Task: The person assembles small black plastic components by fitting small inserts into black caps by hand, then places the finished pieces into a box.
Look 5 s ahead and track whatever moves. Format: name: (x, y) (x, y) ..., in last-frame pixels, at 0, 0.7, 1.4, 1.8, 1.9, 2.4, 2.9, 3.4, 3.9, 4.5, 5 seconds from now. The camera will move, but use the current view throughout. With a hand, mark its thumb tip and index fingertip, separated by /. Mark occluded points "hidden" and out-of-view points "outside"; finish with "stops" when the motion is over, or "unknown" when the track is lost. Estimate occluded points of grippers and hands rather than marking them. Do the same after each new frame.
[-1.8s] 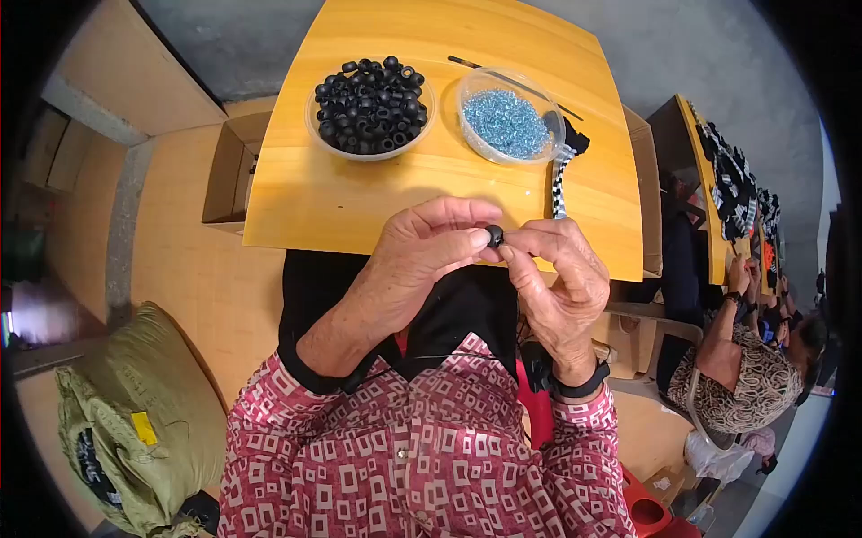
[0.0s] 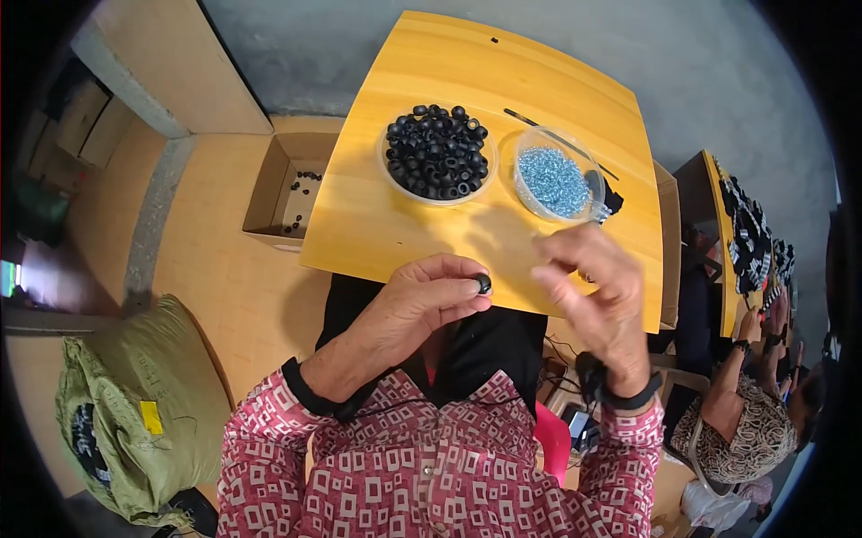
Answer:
round black plastic cap: (482, 284) (452, 289) (445, 280) (443, 278) (441, 278) (445, 259) (492, 291) (530, 343) (552, 371) (557, 366) (551, 356)
small black plastic insert: hidden hidden hidden hidden hidden (479, 207) (535, 282) (574, 336) (588, 366) (579, 375) (571, 371)
left hand: (470, 286)/(481, 271) (439, 290)/(450, 277) (433, 283)/(444, 272) (430, 282)/(442, 269) (427, 281)/(439, 268) (429, 264)/(441, 248) (471, 292)/(488, 275) (511, 344)/(532, 326) (532, 372)/(552, 353) (536, 369)/(555, 351) (533, 360)/(552, 336)
right hand: (534, 275)/(540, 255) (472, 146)/(475, 135) (476, 149)/(472, 137) (475, 150)/(475, 139) (474, 148)/(473, 138) (486, 215)/(478, 185) (534, 296)/(541, 265) (564, 348)/(583, 327) (571, 379)/(595, 359) (572, 386)/(590, 371) (566, 385)/(580, 374)

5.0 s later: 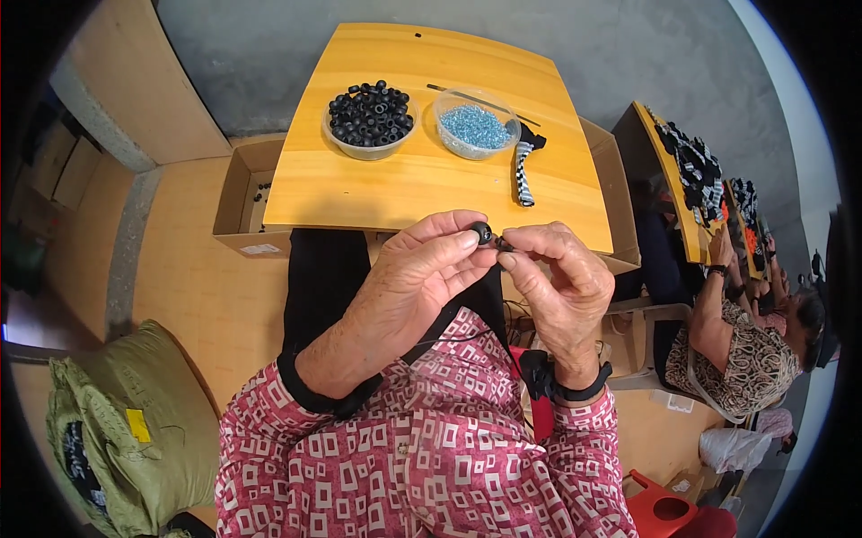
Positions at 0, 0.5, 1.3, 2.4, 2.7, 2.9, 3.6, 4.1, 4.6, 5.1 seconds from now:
round black plastic cap: (481, 233) (487, 248) (486, 256) (483, 263) (480, 266) (477, 271) (473, 281) (471, 294) (465, 300) (460, 266)
small black plastic insert: (505, 245) (502, 252) (504, 255) (493, 266) (490, 270) (488, 273) (483, 284) (480, 299) hidden hidden
left hand: (462, 234)/(479, 220) (473, 245)/(489, 234) (468, 255)/(485, 244) (472, 264)/(482, 253) (471, 269)/(478, 257) (471, 274)/(475, 261) (466, 285)/(471, 269) (464, 294)/(472, 279) (459, 305)/(465, 291) (449, 265)/(458, 255)
right hand: (506, 262)/(513, 243) (505, 259)/(510, 245) (509, 263)/(512, 250) (499, 275)/(501, 257) (497, 279)/(499, 259) (494, 285)/(495, 270) (490, 289)/(494, 279) (483, 310)/(494, 299) (493, 324)/(479, 289) (482, 307)/(488, 304)

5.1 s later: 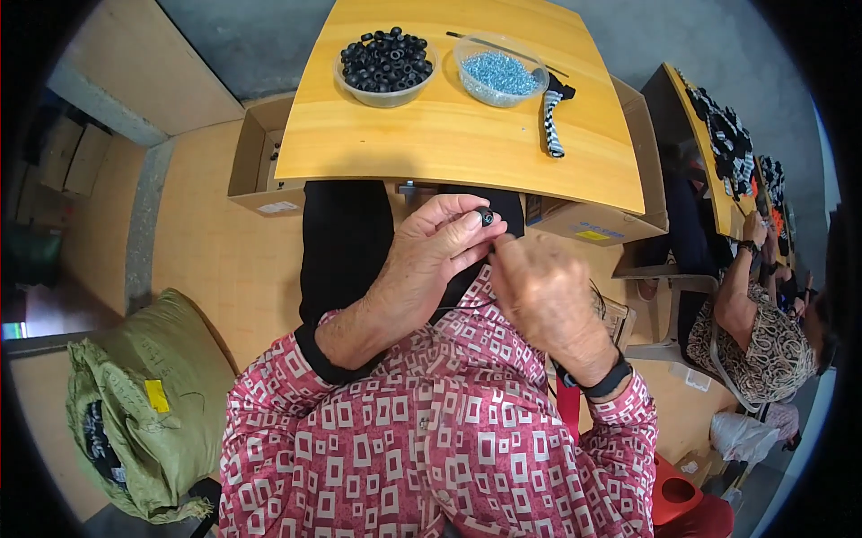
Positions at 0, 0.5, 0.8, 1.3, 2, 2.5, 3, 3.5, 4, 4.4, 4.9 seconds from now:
round black plastic cap: (485, 217) (489, 205) (499, 204) (499, 217) (489, 222) (499, 238) (498, 241) (499, 244) (498, 238) (499, 243) (496, 250)
left hand: (473, 215)/(483, 205) (474, 202)/(489, 192) (482, 203)/(500, 194) (487, 213)/(506, 206) (468, 222)/(490, 208) (477, 234)/(497, 222) (480, 238)/(499, 227) (481, 240)/(495, 225) (481, 238)/(496, 224) (483, 241)/(497, 230) (485, 247)/(495, 235)
right hand: (508, 262)/(514, 258) (461, 290)/(448, 263) (461, 277)/(451, 261) (459, 285)/(457, 275) (513, 271)/(518, 251) (524, 255)/(526, 239) (528, 258)/(532, 243) (516, 262)/(518, 244) (522, 256)/(527, 240) (518, 256)/(523, 240) (511, 263)/(516, 249)

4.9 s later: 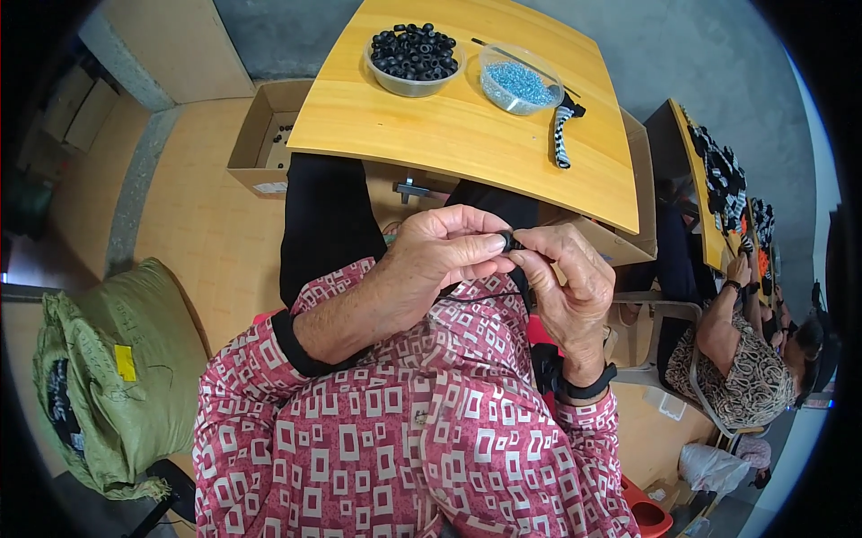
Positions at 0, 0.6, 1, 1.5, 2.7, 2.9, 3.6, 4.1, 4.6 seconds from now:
round black plastic cap: (505, 241) (497, 240) (492, 248) (477, 278) (469, 246) (469, 235) (468, 215) (484, 232) (485, 239)
small black plastic insert: (516, 245) (507, 247) (500, 255) (485, 285) hidden hidden (503, 242) (518, 240) (519, 242)
left hand: (495, 235)/(505, 227) (490, 243)/(496, 225) (486, 249)/(496, 234) (468, 282)/(475, 267) (462, 245)/(470, 237) (462, 233)/(470, 224) (456, 211)/(472, 204) (468, 232)/(487, 212) (467, 237)/(486, 216)
right hand: (518, 254)/(526, 239) (506, 261)/(514, 248) (505, 268)/(513, 261) (489, 299)/(500, 290) (482, 286)/(487, 282) (449, 301)/(443, 283) (503, 260)/(510, 234) (516, 254)/(522, 233) (511, 252)/(527, 237)

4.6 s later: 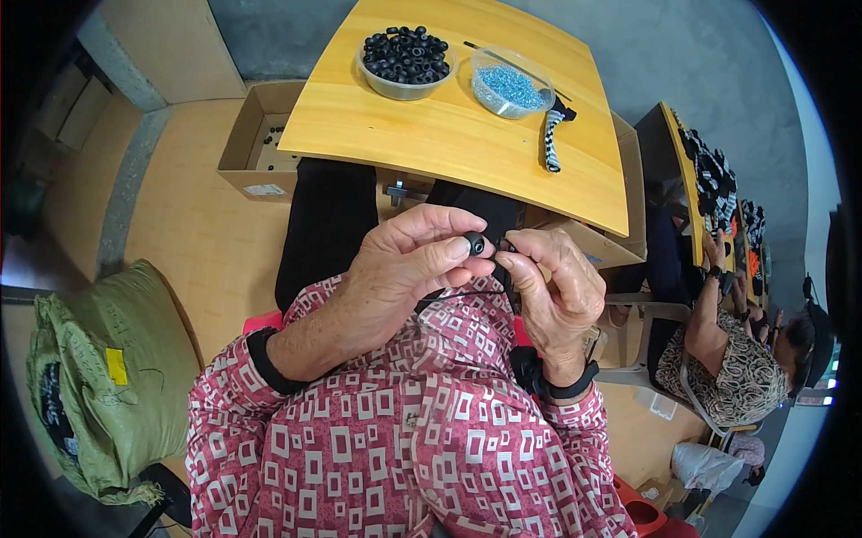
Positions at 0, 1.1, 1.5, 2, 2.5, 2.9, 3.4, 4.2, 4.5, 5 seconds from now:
round black plastic cap: (474, 243) (473, 249) (475, 257) (466, 250) (472, 258) (475, 262) (473, 271) (471, 279) stops
small black plastic insert: (508, 246) (503, 258) (492, 262) (490, 258) (484, 260) (488, 265) (483, 273) (477, 287) stops
left hand: (456, 242)/(475, 221) (460, 247)/(478, 230) (459, 250)/(474, 243) (450, 246)/(466, 238) (456, 253)/(469, 247) (459, 257)/(471, 248) (462, 270)/(473, 259) (461, 283)/(470, 269) (459, 288)/(468, 274) (455, 290)/(465, 274)
right hand: (500, 256)/(516, 242) (499, 270)/(514, 256) (491, 277)/(505, 261) (491, 272)/(503, 259) (487, 274)/(499, 260) (488, 281)/(500, 266) (492, 291)/(492, 273) (473, 303)/(491, 290) (478, 306)/(486, 294) (477, 295)/(488, 294)

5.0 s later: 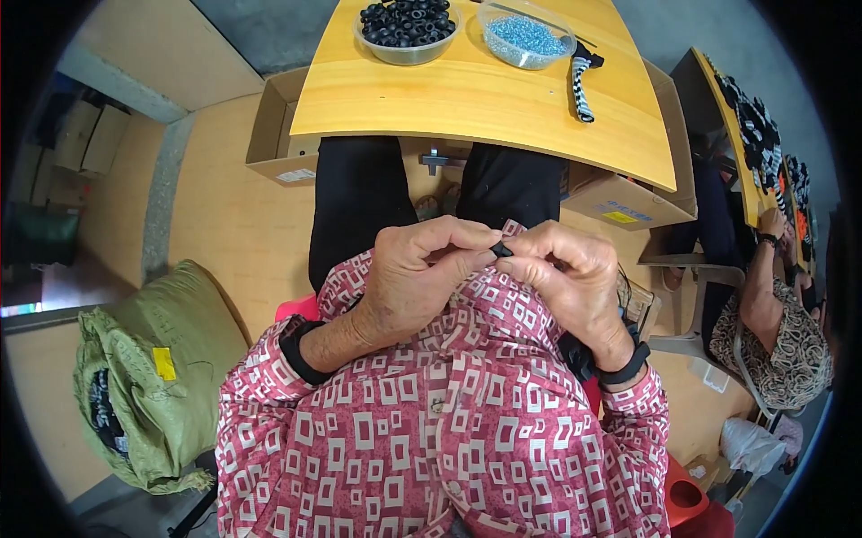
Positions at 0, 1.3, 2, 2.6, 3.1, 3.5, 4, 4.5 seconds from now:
round black plastic cap: (497, 247) (492, 282) (480, 283) (488, 272) (499, 278) (505, 282) (506, 274) (505, 251)
small black plastic insert: (506, 253) hidden hidden (488, 282) (503, 290) (503, 294) (503, 283) (507, 268)
left hand: (484, 258)/(493, 240) (474, 275)/(488, 199) (473, 279)/(483, 200) (479, 269)/(480, 194) (488, 281)/(486, 187) (491, 284)/(488, 179) (493, 274)/(487, 175) (487, 264)/(504, 218)
right hand: (508, 262)/(521, 261) (498, 303)/(484, 264) (482, 300)/(484, 278) (486, 300)/(492, 266) (493, 308)/(496, 264) (495, 307)/(492, 256) (496, 290)/(495, 245) (501, 281)/(520, 255)

